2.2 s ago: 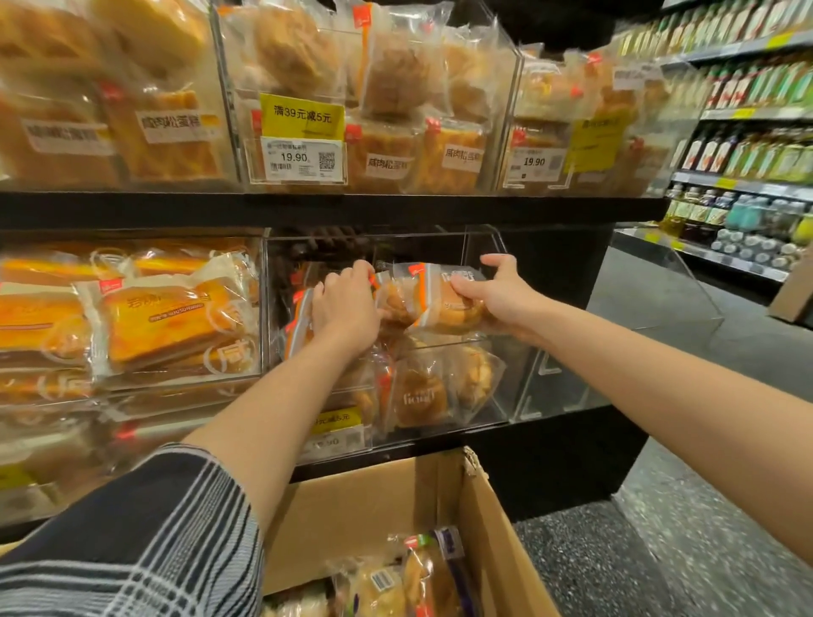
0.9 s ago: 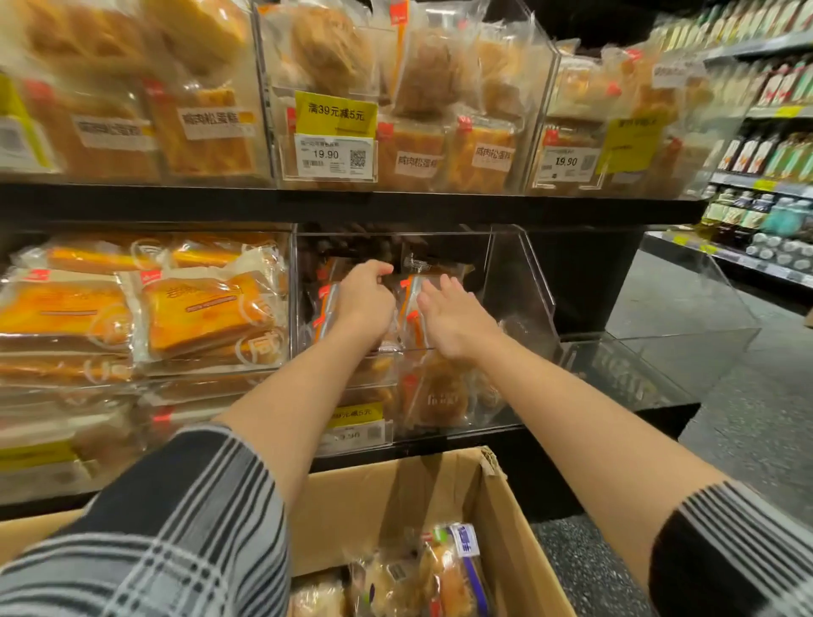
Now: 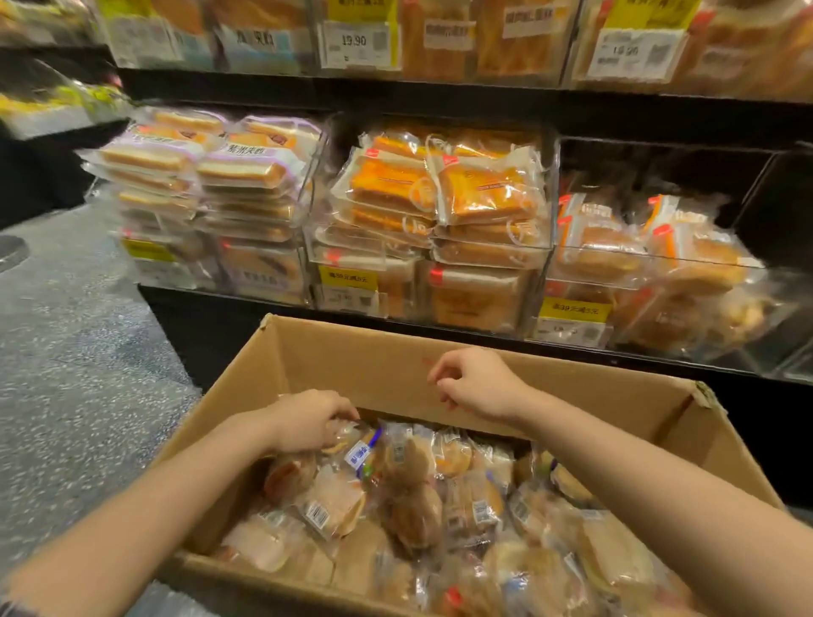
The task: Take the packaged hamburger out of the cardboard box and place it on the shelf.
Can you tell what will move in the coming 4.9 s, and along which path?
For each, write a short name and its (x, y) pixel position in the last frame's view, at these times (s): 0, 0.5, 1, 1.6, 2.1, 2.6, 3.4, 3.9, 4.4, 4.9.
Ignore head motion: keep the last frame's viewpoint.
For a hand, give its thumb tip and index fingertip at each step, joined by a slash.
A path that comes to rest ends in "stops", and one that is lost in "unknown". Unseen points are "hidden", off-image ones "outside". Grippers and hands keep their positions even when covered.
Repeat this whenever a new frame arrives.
packaged hamburger with orange stripe: (340, 436) (314, 420) (354, 437) (378, 424) (394, 437) (451, 407) outside outside (773, 214) (736, 223)
packaged hamburger with orange stripe: (290, 476) (290, 476) (290, 476) (295, 468) (290, 472) (357, 420) (667, 240) (658, 193) (655, 187) (655, 182)
left hand: (348, 432)/(362, 418) (303, 420)/(315, 391) (337, 439)/(342, 425) (301, 504)/(307, 422) (301, 479)/(308, 449) (379, 361)/(357, 380) (607, 207)/(632, 230) (641, 215)/(605, 213) (633, 205)/(592, 202) (633, 210)/(602, 197)
right hand: (442, 380)/(426, 384) (383, 429)/(376, 428) (351, 397)/(349, 421) (375, 453)/(383, 425) (396, 463)/(400, 437) (436, 396)/(440, 398) (799, 280)/(807, 248) outside (796, 227)/(740, 212) (755, 231)/(717, 209)

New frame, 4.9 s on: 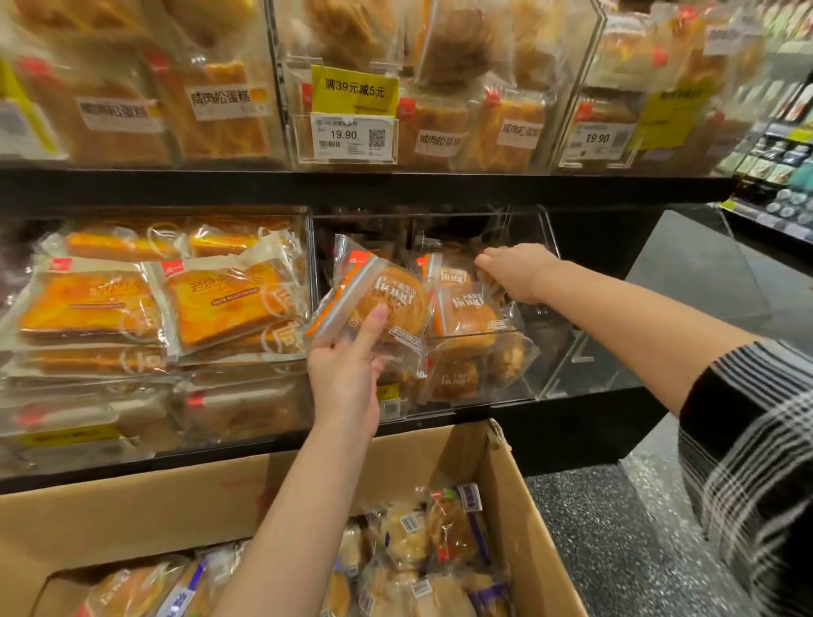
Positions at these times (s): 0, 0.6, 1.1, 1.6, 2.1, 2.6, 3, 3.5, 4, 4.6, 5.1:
packaged hamburger with orange stripe: (379, 303) (464, 315) (537, 286) (508, 294) (515, 305) (523, 311) stops
packaged hamburger with orange stripe: outside outside outside outside outside outside outside outside outside (192, 583) (233, 585)
left hand: (382, 309)/(357, 290) (489, 348)/(453, 285) (442, 384)/(414, 302) (439, 391)/(419, 312) (432, 406)/(412, 310) (207, 576)/(242, 504) outside outside outside (162, 565)/(194, 577) outside
right hand: (507, 280)/(479, 259) (443, 223)/(461, 287) (524, 274)/(528, 238) (497, 304)/(505, 264) (493, 302)/(525, 265) (289, 424)/(272, 418) (191, 595)/(177, 596) outside outside outside/(183, 590) (210, 606)/(247, 571)

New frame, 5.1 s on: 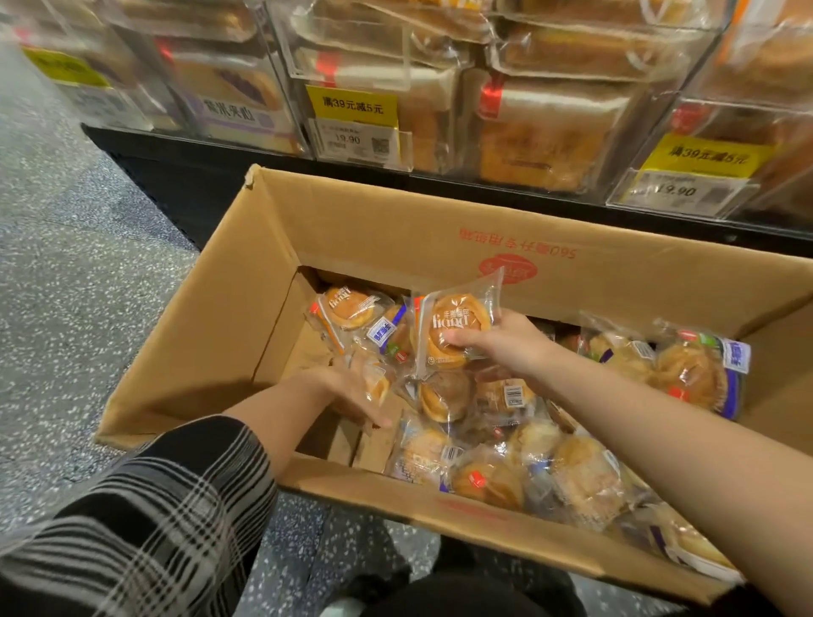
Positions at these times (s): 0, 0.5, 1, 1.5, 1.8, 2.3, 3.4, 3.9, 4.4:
packaged hamburger with orange stripe: (455, 327) (479, 320) (659, 218) outside outside outside stops
packaged hamburger with orange stripe: (368, 378) (389, 327) (555, 168) outside outside outside outside outside outside
left hand: (389, 424)/(359, 350) (386, 320)/(408, 307) (475, 184)/(508, 191) outside outside outside outside outside outside
right hand: (438, 333)/(459, 325) (468, 327)/(481, 321) (676, 231)/(630, 217) outside outside outside outside outside outside

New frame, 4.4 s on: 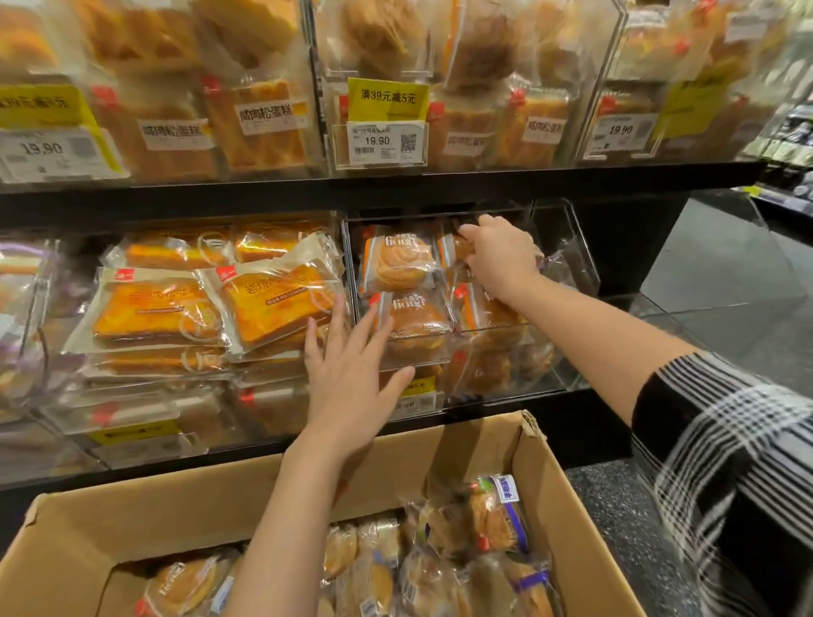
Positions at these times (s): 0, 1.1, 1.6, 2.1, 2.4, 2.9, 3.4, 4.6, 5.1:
packaged hamburger with orange stripe: hidden hidden (280, 576) (280, 576) (279, 584) (275, 589) (307, 589) (321, 556) (391, 477)
packaged hamburger with orange stripe: (184, 585) (184, 585) (184, 585) (184, 585) (184, 585) (183, 588) (182, 591) (175, 614) (211, 521)
left hand: (415, 353)/(394, 300) (235, 589)/(259, 555) outside/(238, 597) (279, 616)/(278, 545) (255, 576)/(256, 582) (254, 557)/(256, 578) (198, 592)/outside outside (197, 562)/(206, 543)
right hand: (478, 244)/(462, 219) (305, 479)/(273, 494) (347, 577)/(327, 580) outside outside outside/(299, 529) outside/(325, 552) (317, 580)/(332, 508) (411, 478)/(390, 490)

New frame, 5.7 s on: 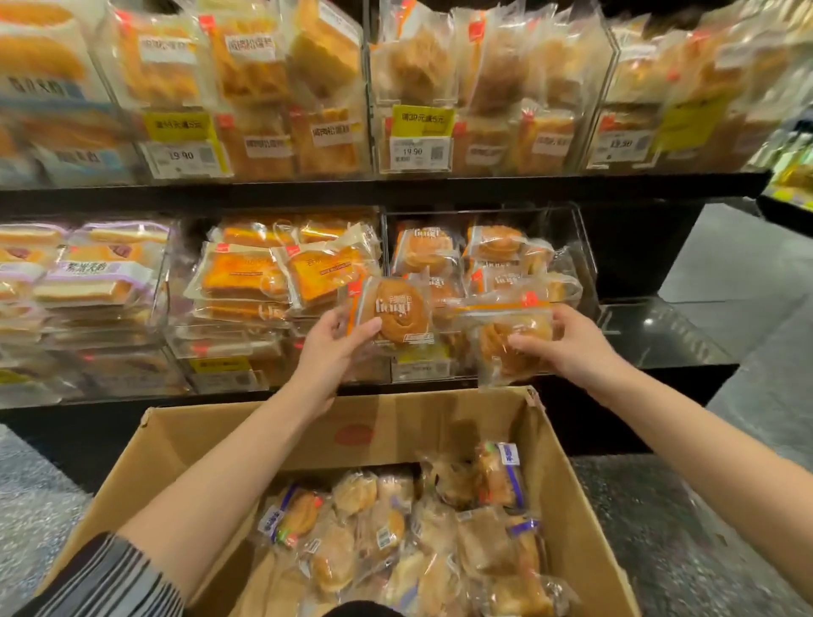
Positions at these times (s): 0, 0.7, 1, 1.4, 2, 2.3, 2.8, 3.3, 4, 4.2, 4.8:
packaged hamburger with orange stripe: (508, 337) (498, 258) (495, 259) (498, 261) (501, 256) (509, 260) stops
packaged hamburger with orange stripe: (394, 310) (422, 270) (425, 262) (425, 265) (431, 254) (430, 260) stops
packaged swirl bread with purple stripe: hidden hidden hidden hidden hidden (482, 526) (455, 527) (468, 484) (449, 475) (456, 466) (515, 405)
packaged swirl bread with purple stripe: hidden hidden hidden hidden hidden hidden hidden hidden (507, 587) (511, 551) (547, 445)
left hand: (382, 316)/(366, 302) (468, 270)/(446, 242) (460, 260)/(444, 229) (465, 268)/(446, 236) (457, 248)/(448, 246) (442, 336)/(445, 328) (411, 516)/(401, 511) (463, 512)/(450, 422) (468, 469)/(432, 443) (464, 436)/(444, 444) (488, 388)/(482, 390)
right hand: (502, 334)/(523, 310) (488, 269)/(483, 232) (476, 268)/(480, 231) (477, 274)/(480, 239) (489, 251)/(490, 229) (468, 349)/(461, 343) (452, 548)/(481, 498) (475, 451)/(460, 496) (498, 593)/(496, 550) (493, 520)/(503, 539) (567, 425)/(526, 429)

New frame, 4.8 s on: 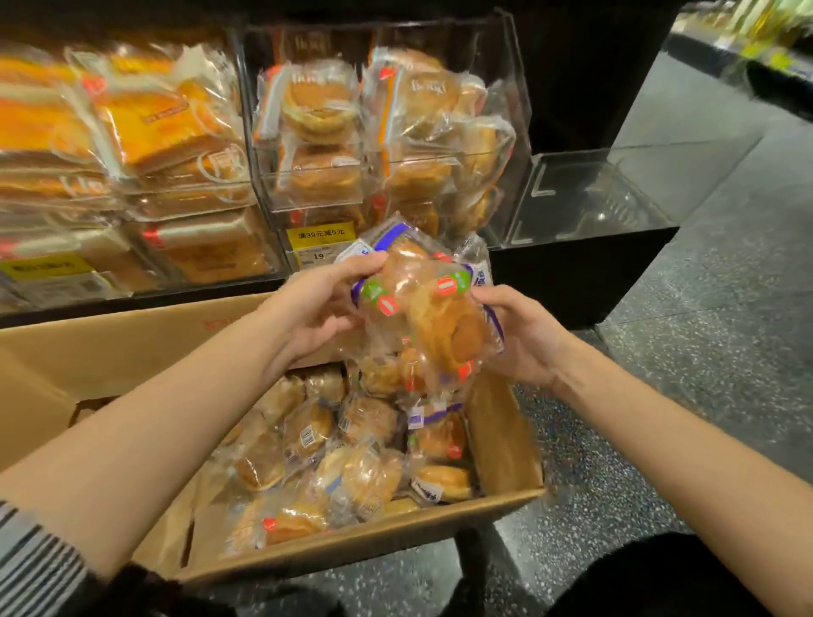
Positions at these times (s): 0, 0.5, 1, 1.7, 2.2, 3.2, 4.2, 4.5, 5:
packaged swirl bread with purple stripe: (394, 274) (463, 239) (469, 155) (479, 59) outside outside outside outside (547, 124)
packaged swirl bread with purple stripe: (451, 324) (532, 264) (616, 115) (645, 62) (612, 26) (561, 99) (564, 95) (564, 95) hidden
left hand: (388, 266)/(383, 270) (443, 226)/(442, 240) (504, 175)/(503, 173) (459, 115)/(457, 117) (533, 41)/(513, 25) (478, 37)/(454, 13) (518, 52)/(484, 53) (559, 59)/(526, 46) (544, 93)/(532, 58)
right hand: (470, 296)/(431, 310) (550, 242)/(508, 241) (676, 106)/(600, 108) (656, 74)/(640, 89) (624, 60)/(604, 59) (556, 116)/(559, 107) (577, 28)/(549, 17) (568, 55)/(561, 38) (534, 160)/(538, 158)

